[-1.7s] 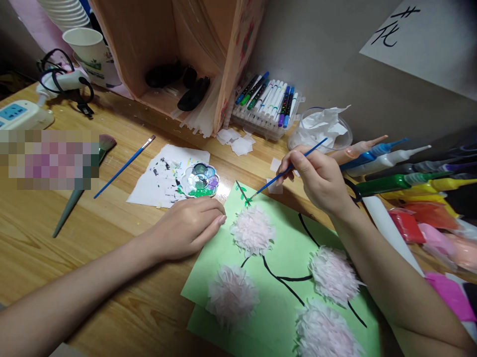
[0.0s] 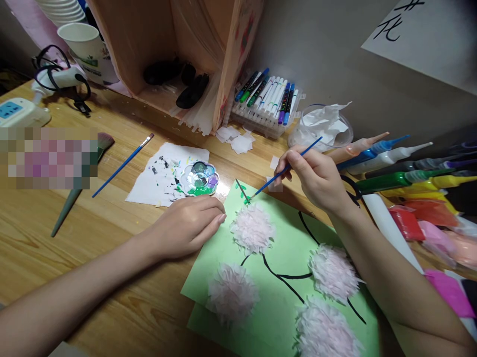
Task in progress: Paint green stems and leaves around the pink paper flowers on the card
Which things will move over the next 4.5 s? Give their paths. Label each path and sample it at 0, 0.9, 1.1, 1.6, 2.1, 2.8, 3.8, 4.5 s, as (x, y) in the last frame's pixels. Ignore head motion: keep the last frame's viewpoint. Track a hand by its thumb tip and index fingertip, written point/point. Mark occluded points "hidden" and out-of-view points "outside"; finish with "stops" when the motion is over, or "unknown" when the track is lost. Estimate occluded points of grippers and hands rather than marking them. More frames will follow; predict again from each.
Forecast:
blue paintbrush with green-stained tip: (285, 170) (422, 157) hidden hidden hidden hidden outside (333, 282)
flower-shaped paint palette: (198, 179) (198, 179) (198, 179) (198, 179) (198, 179) (198, 179) (201, 187) (224, 204)
green card with pink paper flowers: (281, 280) (281, 280) (286, 285) (301, 266) (297, 249) (291, 245) stops
left hand: (221, 218)/(224, 223) (217, 211)/(210, 227) (224, 228)/(213, 237) (233, 229)/(220, 231) (229, 222)/(225, 228) (202, 214)/(186, 150) (191, 181)/(183, 187) (211, 203)/(194, 205)
right hand: (289, 154)/(280, 172) (470, 128)/(401, 159) unknown

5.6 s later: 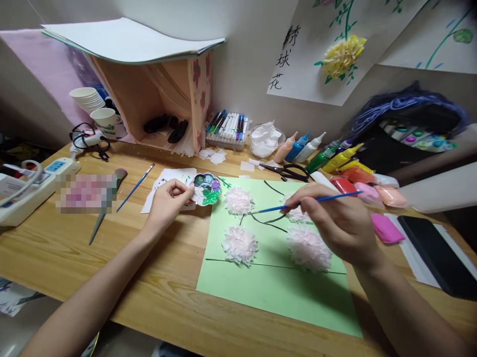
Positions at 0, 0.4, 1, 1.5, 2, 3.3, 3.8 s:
blue paintbrush with green-stained tip: (304, 203) (285, 217) stops
right hand: (302, 202)/(289, 207) (283, 218)/(274, 220) (278, 216)/(270, 218) (277, 215)/(270, 218) (279, 215)/(271, 217) stops

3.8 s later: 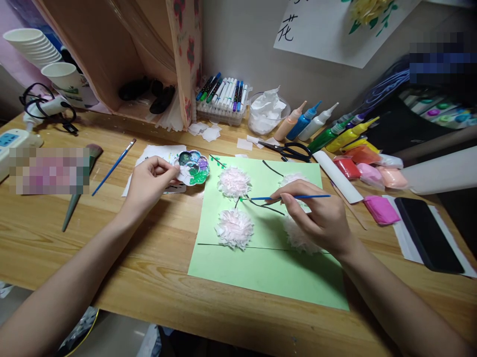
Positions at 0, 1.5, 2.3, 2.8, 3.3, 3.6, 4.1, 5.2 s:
blue paintbrush with green-stained tip: (286, 197) (331, 193) (275, 207) (280, 206) (276, 205) (279, 205) stops
flower-shaped paint palette: (192, 168) (202, 176) (198, 171) (198, 171) (198, 170) (199, 170) (198, 170) (207, 180)
left hand: (181, 169)/(174, 172) (192, 172)/(181, 178) (186, 170)/(178, 175) (187, 170)/(178, 174) (187, 170)/(177, 174) (186, 170)/(178, 174) (186, 169)/(178, 174) (197, 176)/(187, 182)
right hand: (282, 198)/(273, 201) (326, 190)/(306, 190) (272, 208)/(261, 213) (276, 207)/(264, 212) (273, 207)/(263, 212) (275, 206)/(262, 211) (275, 205)/(264, 210) (274, 206)/(258, 206)

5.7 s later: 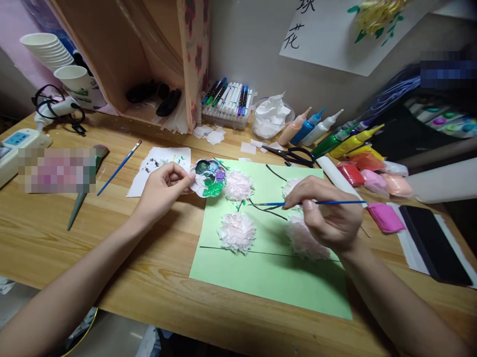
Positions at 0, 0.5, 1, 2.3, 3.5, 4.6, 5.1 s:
blue paintbrush with green-stained tip: (306, 203) (288, 207) (285, 208) (285, 207) (285, 215) (298, 201) (294, 201)
right hand: (300, 200)/(288, 209) (282, 207)/(273, 213) (280, 208)/(272, 215) (281, 206)/(271, 214) (280, 215)/(263, 216) (294, 201)/(284, 204) (289, 202)/(280, 206)

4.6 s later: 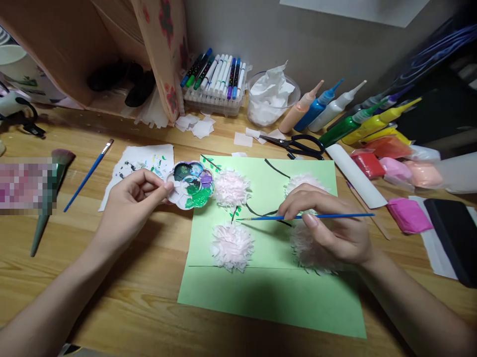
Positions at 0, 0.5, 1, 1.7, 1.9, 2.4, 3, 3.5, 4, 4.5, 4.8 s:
blue paintbrush with green-stained tip: (306, 217) (300, 217) (302, 217) (298, 217) (300, 217) (302, 216) (460, 195) hidden (339, 200) (340, 197) (344, 217)
flower-shaped paint palette: (189, 185) (189, 184) (189, 185) (189, 184) (189, 184) (188, 184) (185, 181) (225, 189) (224, 204) stops
left hand: (174, 187)/(166, 189) (173, 186)/(165, 190) (173, 186)/(165, 190) (172, 185)/(164, 190) (172, 185)/(165, 189) (172, 185)/(164, 189) (170, 182)/(160, 187) (212, 186)/(196, 193) (208, 202)/(195, 206) stops
right hand: (299, 216)/(287, 222) (293, 217)/(281, 223) (297, 217)/(284, 222) (294, 217)/(282, 224) (295, 215)/(283, 222) (296, 214)/(283, 220) (462, 182)/(402, 189) unknown

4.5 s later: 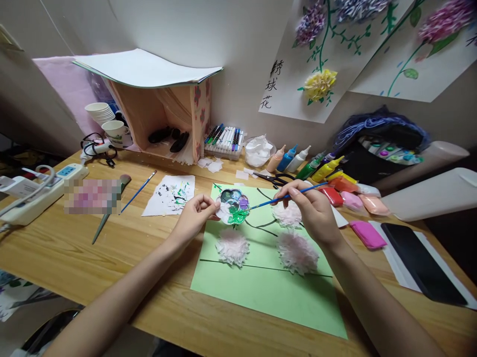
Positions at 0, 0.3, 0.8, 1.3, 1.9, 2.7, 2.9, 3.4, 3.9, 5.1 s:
blue paintbrush with green-stained tip: (285, 197) (285, 204) (314, 196) (283, 211) (281, 213) (280, 214) (281, 215) (280, 214) (280, 214) (291, 220)
flower-shaped paint palette: (233, 207) (232, 206) (221, 194) (218, 193) (219, 193) (220, 194) (220, 194) (219, 193) (220, 193) (230, 207)
left hand: (224, 203)/(215, 208) (224, 203)/(215, 208) (214, 193)/(206, 198) (211, 192)/(203, 196) (212, 193)/(204, 197) (213, 193)/(205, 198) (213, 193)/(205, 198) (212, 193)/(205, 197) (213, 194)/(205, 197) (222, 203)/(215, 207)
right hand: (288, 188)/(278, 197) (288, 198)/(276, 206) (321, 189)/(306, 197) (283, 210)/(275, 213) (280, 212)/(273, 215) (279, 213)/(273, 216) (279, 214)/(272, 218) (279, 214)/(272, 216) (279, 214)/(273, 218) (290, 220)/(281, 221)

